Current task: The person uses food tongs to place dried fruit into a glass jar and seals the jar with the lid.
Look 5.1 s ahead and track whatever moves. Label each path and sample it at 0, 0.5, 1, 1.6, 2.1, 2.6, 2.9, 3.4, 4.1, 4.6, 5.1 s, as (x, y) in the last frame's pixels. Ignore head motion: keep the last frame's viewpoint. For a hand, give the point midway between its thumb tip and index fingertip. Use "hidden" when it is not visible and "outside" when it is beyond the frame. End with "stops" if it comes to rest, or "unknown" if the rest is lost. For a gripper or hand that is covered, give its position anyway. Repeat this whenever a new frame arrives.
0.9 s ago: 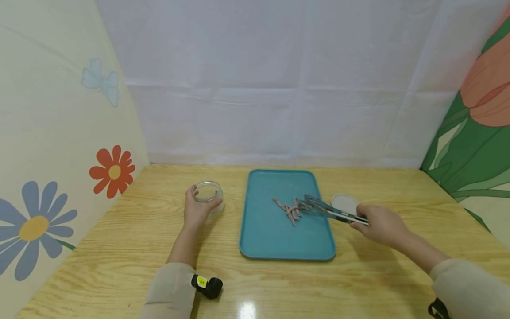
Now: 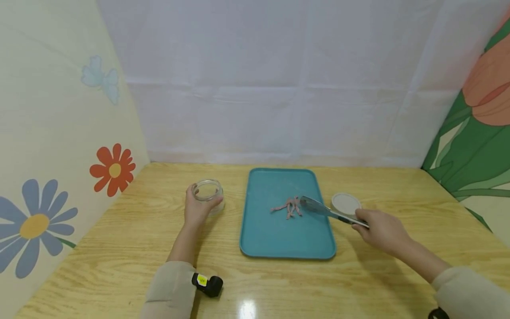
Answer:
metal food tongs: (333, 213) (328, 207) (310, 189) (285, 178) (259, 178) (244, 188) (242, 189) (239, 189) (237, 187) (240, 180) (255, 173)
pink dried fruit strip: (299, 202) (291, 193) (272, 177) (245, 166) (222, 167) (208, 182) (207, 184) (204, 184) hidden hidden hidden
right hand: (348, 228) (343, 222) (326, 205) (299, 191) (276, 190) (258, 199) (254, 199) (250, 200) (248, 199) (253, 195) (268, 188)

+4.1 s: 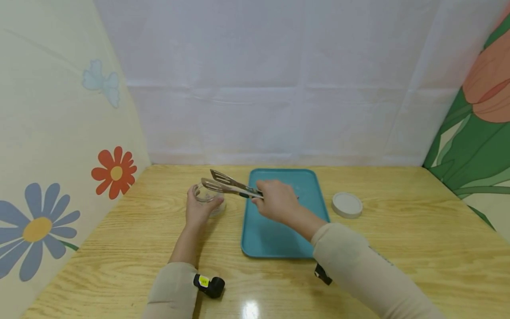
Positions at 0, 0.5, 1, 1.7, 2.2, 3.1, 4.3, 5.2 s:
metal food tongs: (237, 188) (239, 181) (254, 173) (287, 174) (313, 179) (326, 207) (326, 211) (334, 210)
pink dried fruit strip: (298, 207) (298, 207) (298, 207) (298, 207) (298, 207) (298, 207) (298, 202) (301, 198)
right hand: (248, 200) (253, 195) (268, 189) (299, 189) (325, 196) (339, 219) (338, 221) (347, 223)

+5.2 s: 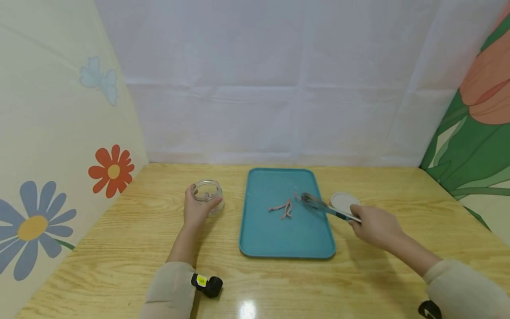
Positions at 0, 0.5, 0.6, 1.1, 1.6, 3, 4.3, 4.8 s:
metal food tongs: (332, 210) (334, 195) (332, 192) (313, 174) (290, 164) (238, 191) (237, 197) (243, 188)
pink dried fruit strip: (300, 198) (302, 178) (298, 174) (277, 153) (254, 143) (204, 172) hidden hidden
right hand: (344, 223) (347, 209) (345, 205) (325, 189) (301, 182) (247, 205) (244, 210) (252, 205)

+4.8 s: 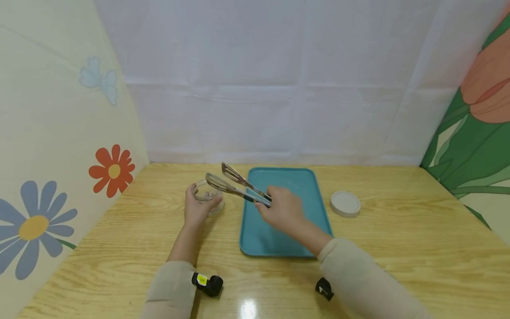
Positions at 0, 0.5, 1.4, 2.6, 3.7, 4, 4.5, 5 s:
metal food tongs: (243, 188) (258, 181) (303, 182) (312, 204) (319, 205) (317, 206) (316, 207) (320, 205)
pink dried fruit strip: (287, 212) (287, 212) (287, 212) (287, 212) (287, 212) (287, 212) (294, 208) (295, 202)
right hand: (253, 205) (269, 198) (315, 200) (323, 217) (331, 218) (328, 219) (326, 219) (331, 218)

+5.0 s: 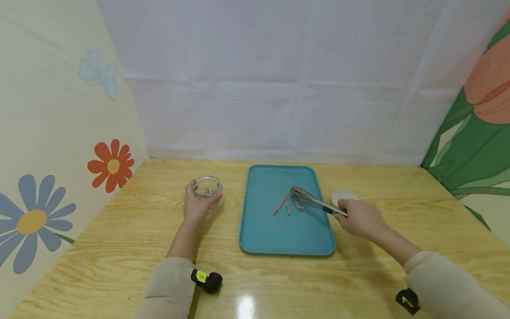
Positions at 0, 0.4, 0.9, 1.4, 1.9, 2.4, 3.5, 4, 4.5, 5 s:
metal food tongs: (321, 204) (322, 192) (310, 173) (286, 163) (257, 165) (240, 176) (234, 188) (237, 183) (258, 173) (285, 172)
pink dried fruit strip: (296, 201) (296, 186) (282, 165) (257, 152) (229, 155) (213, 165) (208, 185) hidden hidden hidden
right hand: (332, 217) (332, 208) (319, 190) (295, 179) (265, 182) (247, 191) (240, 203) (244, 200) (266, 191) (292, 189)

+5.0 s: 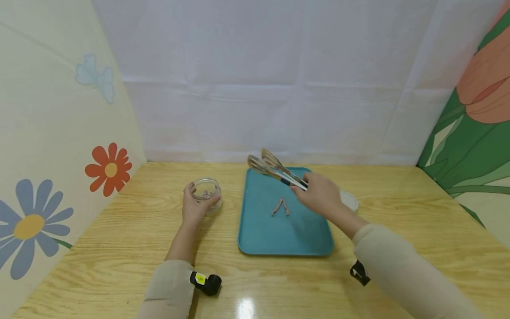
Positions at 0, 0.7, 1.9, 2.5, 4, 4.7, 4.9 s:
metal food tongs: (281, 173) (305, 180) (311, 210) (313, 210) (265, 166) (238, 175) (234, 182)
pink dried fruit strip: (285, 208) (285, 208) (285, 208) (286, 203) (235, 150) (209, 159) (204, 164)
right hand: (289, 190) (314, 198) (322, 223) (324, 223) (273, 181) (246, 190) (242, 195)

